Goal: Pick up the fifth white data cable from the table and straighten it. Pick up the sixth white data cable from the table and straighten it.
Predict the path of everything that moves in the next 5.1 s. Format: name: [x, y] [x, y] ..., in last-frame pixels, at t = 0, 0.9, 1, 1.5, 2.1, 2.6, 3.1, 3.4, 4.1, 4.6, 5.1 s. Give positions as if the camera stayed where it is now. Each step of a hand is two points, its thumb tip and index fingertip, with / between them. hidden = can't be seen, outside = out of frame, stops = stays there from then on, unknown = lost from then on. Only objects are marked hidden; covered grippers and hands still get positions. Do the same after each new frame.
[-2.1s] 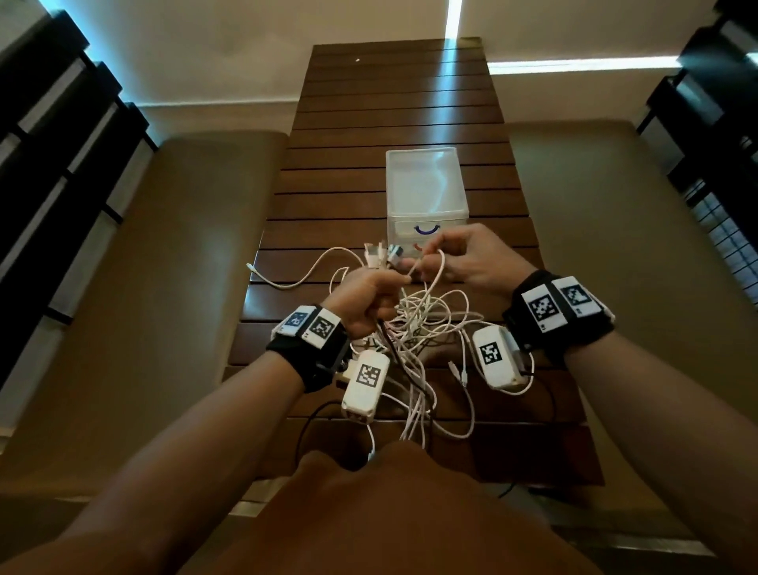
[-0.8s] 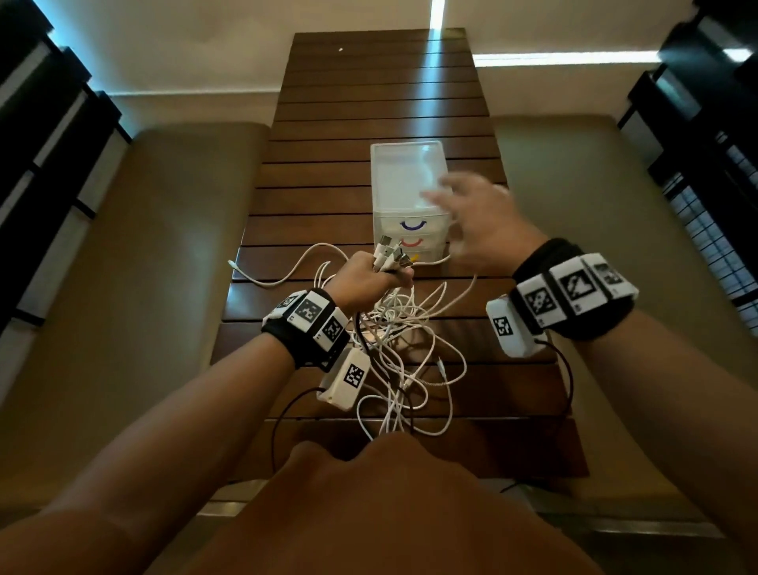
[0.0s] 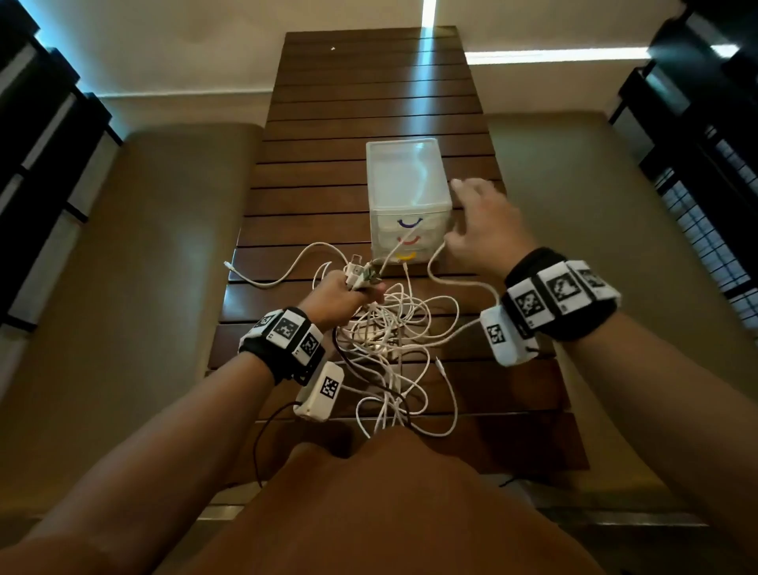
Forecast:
bundle of data cables: [355, 344] [383, 349] [389, 360] [489, 381] [608, 427] [584, 398] [547, 378] [553, 368] [547, 399] stops
white data cable: [436, 263] [469, 295] [519, 274] [586, 501] hidden hidden hidden hidden hidden hidden hidden
left hand: [386, 289]/[384, 299] [426, 295]/[422, 301] [429, 297]/[417, 301] [587, 330]/[565, 342] [755, 345]/[697, 371] [715, 279]/[668, 296] [580, 239]/[556, 256] [600, 195]/[571, 221] [618, 345]/[591, 350] [593, 341]/[603, 336] [622, 305]/[609, 278]
right hand: [446, 232]/[448, 198] [455, 278]/[456, 297] [509, 265]/[502, 285] [642, 509]/[643, 522] [556, 462]/[562, 497] [529, 489]/[554, 536] [599, 518]/[582, 515] [574, 514]/[572, 536] [694, 388]/[682, 369] [589, 261]/[546, 291] [601, 237]/[551, 268]

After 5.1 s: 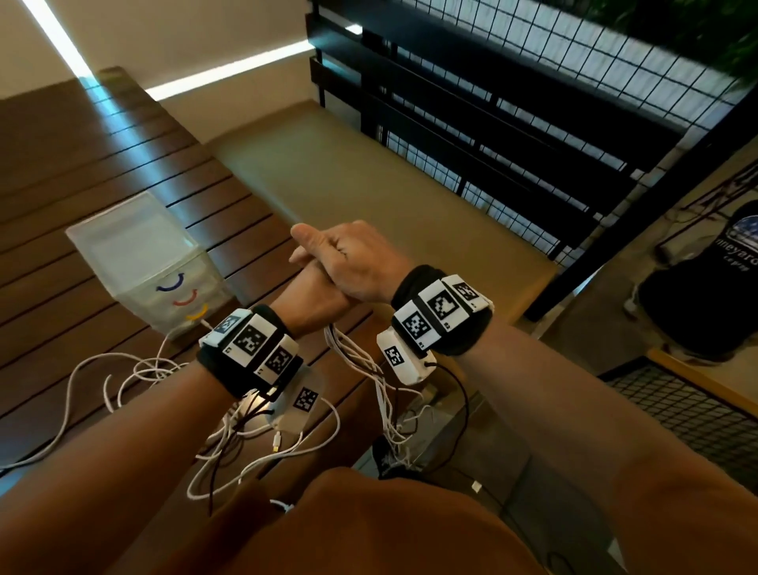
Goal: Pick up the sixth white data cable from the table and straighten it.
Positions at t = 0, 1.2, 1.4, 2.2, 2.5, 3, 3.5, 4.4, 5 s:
bundle of data cables: [358, 356] [177, 449] [159, 440] [119, 511] [123, 508] [184, 435] [136, 437] [162, 394] [138, 396]
white data cable: hidden [205, 334] [205, 334] [172, 351] [182, 360] [130, 365] [115, 351] [152, 360] [163, 332]
left hand: [362, 257]/[348, 240] [46, 412]/[82, 424] [28, 417]/[62, 429] [14, 450]/[32, 449] [29, 444]/[45, 439] [128, 342]/[138, 344] outside [74, 292]/[108, 297] outside/[25, 294]
right hand: [298, 223]/[292, 262] [177, 458]/[216, 457] [181, 435]/[217, 438] [202, 368]/[196, 372] [196, 363]/[195, 366] [155, 361]/[133, 350] [224, 327]/[229, 331] [166, 372]/[152, 373] [235, 342]/[237, 337]

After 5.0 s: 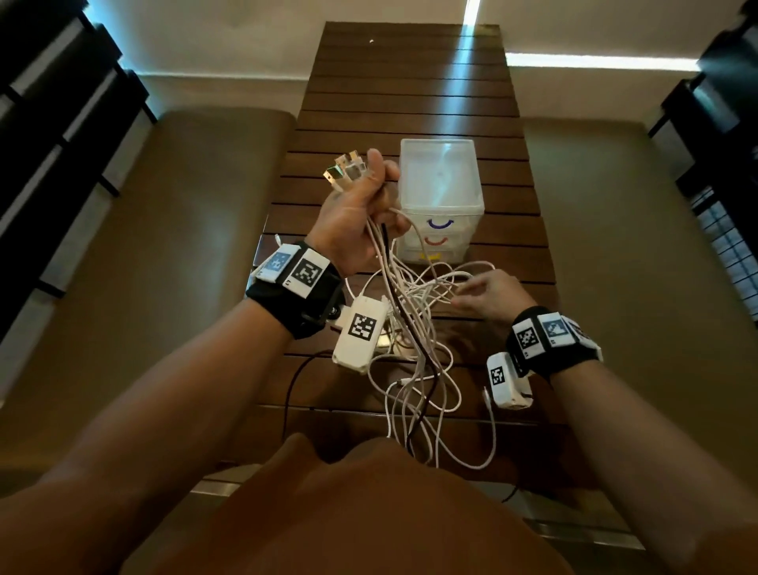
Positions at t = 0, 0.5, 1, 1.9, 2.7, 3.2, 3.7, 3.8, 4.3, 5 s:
bundle of data cables: [397, 296] [390, 300] [367, 302] [378, 326] [392, 329] [391, 335] [319, 285] [315, 294] [332, 312] [362, 333]
white data cable: [432, 261] [406, 247] [379, 255] [406, 211] [440, 219] [432, 236] [354, 189] [353, 190] [402, 211] [472, 218]
left hand: [376, 146]/[397, 177] [349, 145]/[375, 194] [325, 158]/[349, 197] [398, 237]/[397, 237] [416, 204]/[421, 200] [411, 207]/[415, 219] [286, 113]/[289, 119] [320, 137]/[323, 134] [354, 178]/[375, 159] [416, 222]/[410, 242]
right hand: [450, 302]/[452, 299] [399, 282]/[402, 261] [358, 280]/[363, 276] [406, 198]/[402, 204] [434, 195]/[432, 196] [421, 236]/[412, 230] [491, 310]/[494, 315] [483, 292]/[483, 294] [404, 224]/[399, 235] [431, 185]/[424, 196]

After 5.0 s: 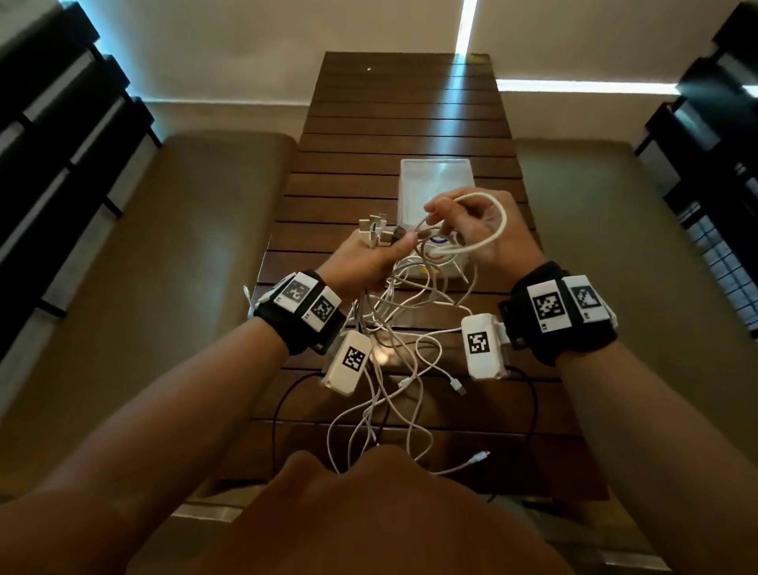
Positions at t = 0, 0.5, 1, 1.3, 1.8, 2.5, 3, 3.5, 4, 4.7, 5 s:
bundle of data cables: [370, 344] [373, 340] [359, 317] [341, 315] [341, 323] [370, 319] [333, 294] [401, 344] [509, 398] [673, 473] [693, 471]
white data cable: [474, 231] [457, 241] [418, 212] [372, 227] [372, 190] [383, 193] [353, 159] [502, 226] [682, 445] [712, 556] [665, 497]
left hand: [419, 236]/[414, 255] [424, 251]/[427, 251] [363, 228]/[364, 222] [324, 200]/[325, 198] [341, 196]/[360, 184] [406, 205]/[410, 216] [342, 154]/[355, 171] [502, 257]/[493, 262] [632, 382]/[631, 399] outside outside
right hand: [434, 201]/[427, 211] [434, 201]/[423, 193] [473, 227]/[470, 223] [493, 279]/[489, 281] [401, 226]/[393, 234] [408, 203]/[406, 177] [475, 280]/[480, 281] [532, 262]/[512, 204] [700, 470]/[682, 482] [660, 535]/[721, 505] [624, 488]/[611, 477]

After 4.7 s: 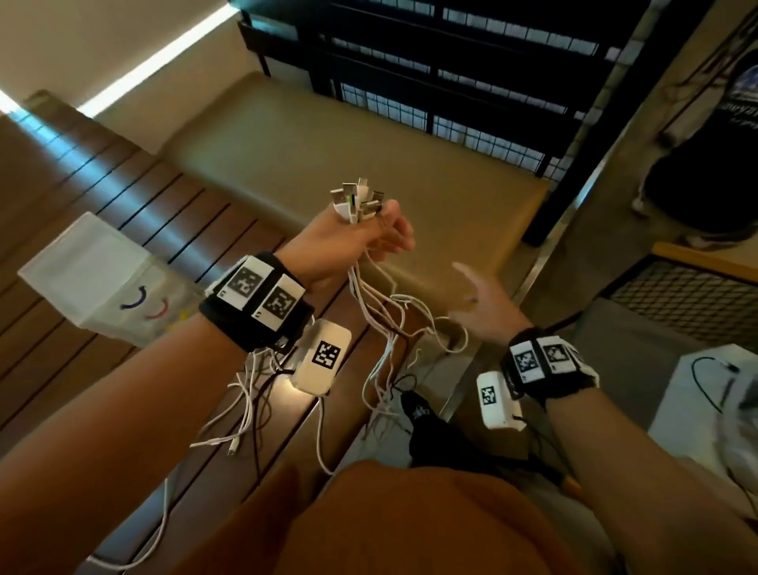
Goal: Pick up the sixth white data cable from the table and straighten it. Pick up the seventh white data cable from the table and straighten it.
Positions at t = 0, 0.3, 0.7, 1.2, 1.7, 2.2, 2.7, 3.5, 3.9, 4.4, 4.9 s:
bundle of data cables: [373, 302] [376, 290] [364, 291] [377, 290] [387, 307] [404, 330] [396, 320] [326, 291] [276, 401] [231, 410] [194, 404]
white data cable: [426, 322] [412, 304] [455, 285] [464, 290] [429, 299] hidden hidden hidden hidden hidden hidden
white data cable: hidden hidden hidden hidden hidden hidden hidden hidden hidden [272, 349] [163, 339]
left hand: [397, 205]/[406, 234] [365, 172]/[377, 205] [352, 190]/[367, 203] [358, 173]/[374, 206] [391, 226]/[403, 242] [422, 274]/[421, 286] [422, 245]/[421, 248] [236, 178]/[226, 215] [252, 300]/[228, 335] [185, 350]/[172, 351] [134, 378]/[124, 342]
right hand: [450, 315]/[455, 264] [415, 313]/[409, 314] [468, 294]/[465, 296] [497, 281]/[485, 281] [481, 270]/[473, 252] [346, 217]/[334, 245] [360, 170]/[338, 220] [406, 314]/[421, 353] [348, 361]/[337, 360] [302, 376]/[289, 373] [103, 327]/[85, 327]

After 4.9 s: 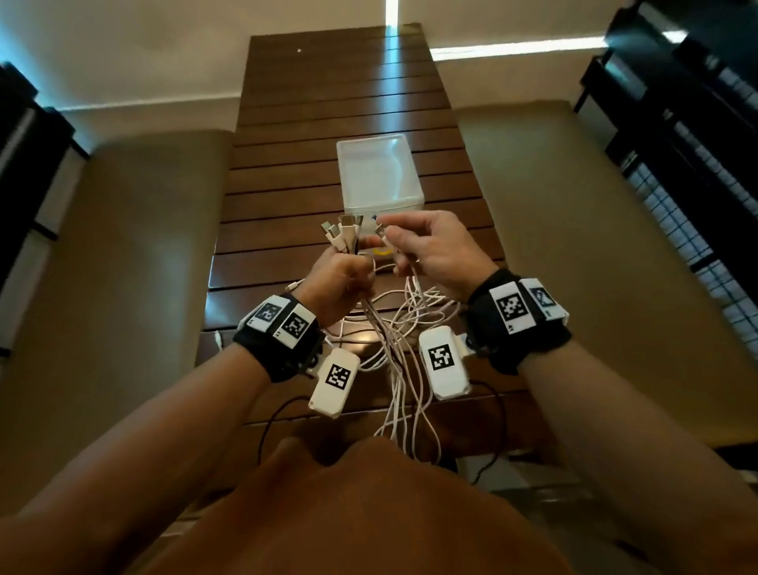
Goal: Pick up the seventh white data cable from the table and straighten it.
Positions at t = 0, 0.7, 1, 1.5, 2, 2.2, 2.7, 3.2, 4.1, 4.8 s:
bundle of data cables: [381, 332] [371, 320] [355, 292] [346, 297] [363, 329] [353, 324] [367, 336] [356, 339] [348, 343] [350, 345]
white data cable: [409, 273] [383, 284] [377, 257] [407, 216] [438, 172] [456, 200] [454, 202] [417, 272] [424, 205] [438, 209]
left hand: [369, 280]/[380, 250] [351, 201]/[376, 233] [288, 150]/[314, 193] [319, 181]/[329, 168] [379, 232]/[382, 244] [368, 221]/[370, 235] [381, 232]/[381, 248] [378, 251]/[379, 259] [361, 280]/[365, 277] [363, 280]/[370, 283]
right hand: [389, 233]/[376, 222] [355, 215]/[349, 243] [363, 261]/[381, 275] [419, 210]/[415, 260] [427, 135]/[418, 126] [474, 149]/[442, 141] [446, 135]/[433, 151] [389, 233]/[385, 247] [433, 170]/[430, 193] [444, 181]/[434, 193]

